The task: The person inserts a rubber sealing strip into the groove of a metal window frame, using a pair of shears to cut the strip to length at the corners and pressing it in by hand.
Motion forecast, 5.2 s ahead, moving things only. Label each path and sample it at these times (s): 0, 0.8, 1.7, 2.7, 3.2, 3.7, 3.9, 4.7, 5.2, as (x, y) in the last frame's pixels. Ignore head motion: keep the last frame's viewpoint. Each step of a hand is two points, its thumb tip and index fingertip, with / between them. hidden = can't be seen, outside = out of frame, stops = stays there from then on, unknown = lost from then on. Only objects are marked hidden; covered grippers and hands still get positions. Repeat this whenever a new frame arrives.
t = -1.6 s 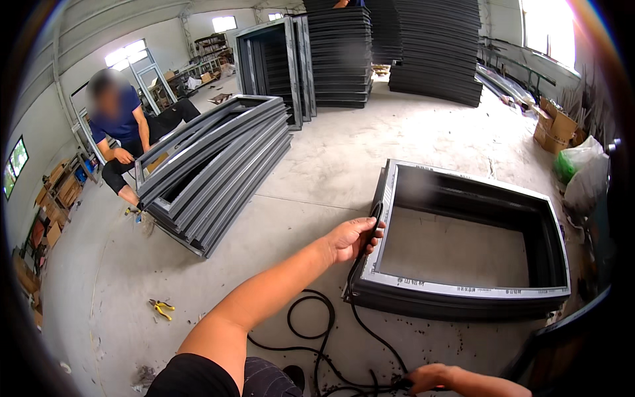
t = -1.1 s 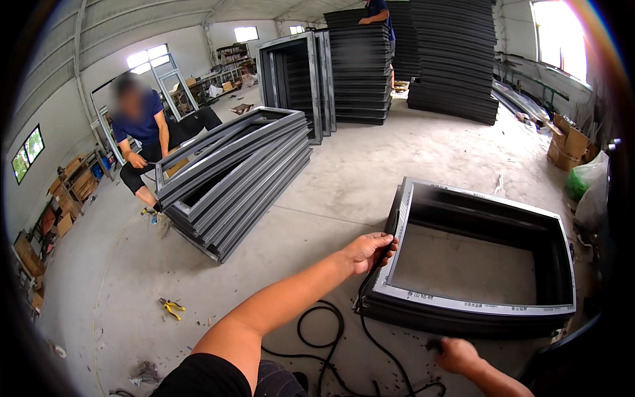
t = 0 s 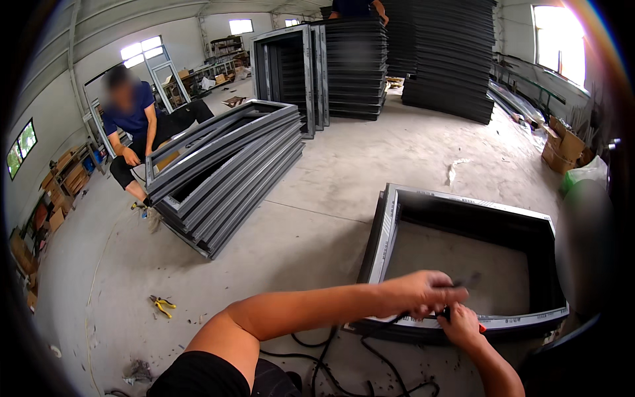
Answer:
black rubber sealing strip: (364, 342) (474, 368) (350, 368) (387, 366) (383, 365) (384, 363) (379, 377) (354, 332) (338, 342)
red-handled shears: (456, 318) (444, 315) outside (388, 388) (387, 390) (418, 373) stops
metal window frame with white protective tape: (468, 259) (465, 266) (457, 267) stops
left hand: (460, 293)/(447, 299) outside/(483, 371) (375, 345)/(377, 354) (381, 367)/(377, 365) (378, 367)/(375, 364) (384, 358)/(391, 358) (395, 357)/(406, 359) (336, 296)/(339, 298) (349, 312)/(345, 307)
right hand: (439, 321)/(451, 314) (436, 318)/(447, 313) (420, 377)/(405, 383) (391, 394)/(399, 373) (392, 390)/(398, 378) (392, 381)/(401, 368) (366, 391)/(366, 378) (364, 368)/(366, 359) (330, 365)/(333, 363)

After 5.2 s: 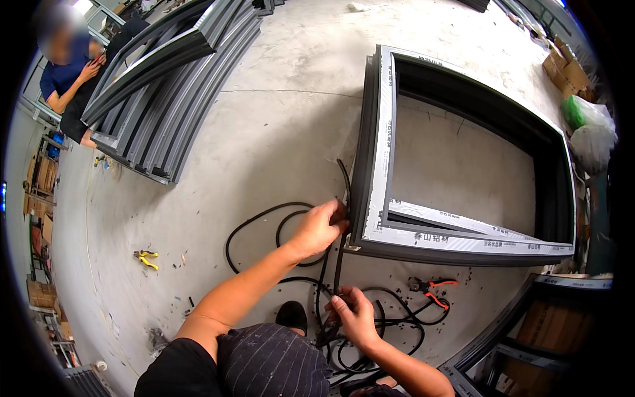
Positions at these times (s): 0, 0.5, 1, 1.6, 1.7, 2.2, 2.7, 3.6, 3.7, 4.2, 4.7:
black rubber sealing strip: (338, 266) (339, 270) (340, 270) (338, 273) (334, 276) (336, 270) (337, 267) (346, 273) (352, 274) (366, 261) (368, 260)
left hand: (347, 224)/(341, 217) (347, 229)/(342, 222) (348, 228)/(344, 225) (347, 241)/(345, 246) (344, 245)/(342, 249) (346, 215)/(344, 223) (353, 196)/(350, 205) (358, 168)/(356, 185) (358, 181)/(354, 197) (348, 251)/(345, 261) (359, 258)/(355, 263)
right hand: (334, 298)/(336, 293) (338, 304)/(340, 298) (337, 300)/(338, 297) (334, 302)/(335, 298) (332, 306)/(333, 302) (342, 303)/(341, 299) (335, 304)/(335, 299) (346, 300)/(351, 290) (361, 297)/(366, 286) (389, 276)/(385, 264) (389, 277)/(384, 264)

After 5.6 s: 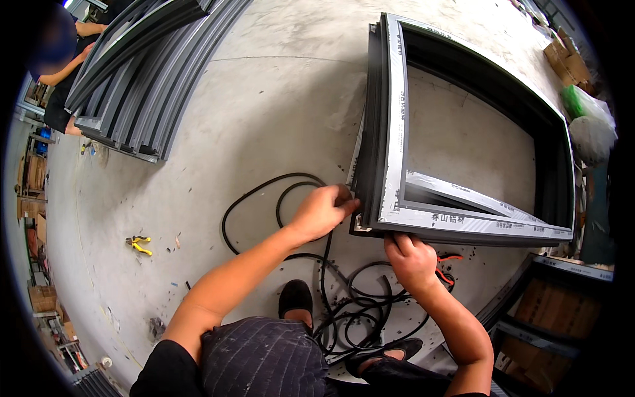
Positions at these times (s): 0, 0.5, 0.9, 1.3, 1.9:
left hand: (355, 202)/(346, 205) (357, 209)/(346, 210) (360, 230)/(351, 237) (376, 236)/(368, 235) (374, 230)/(377, 234)

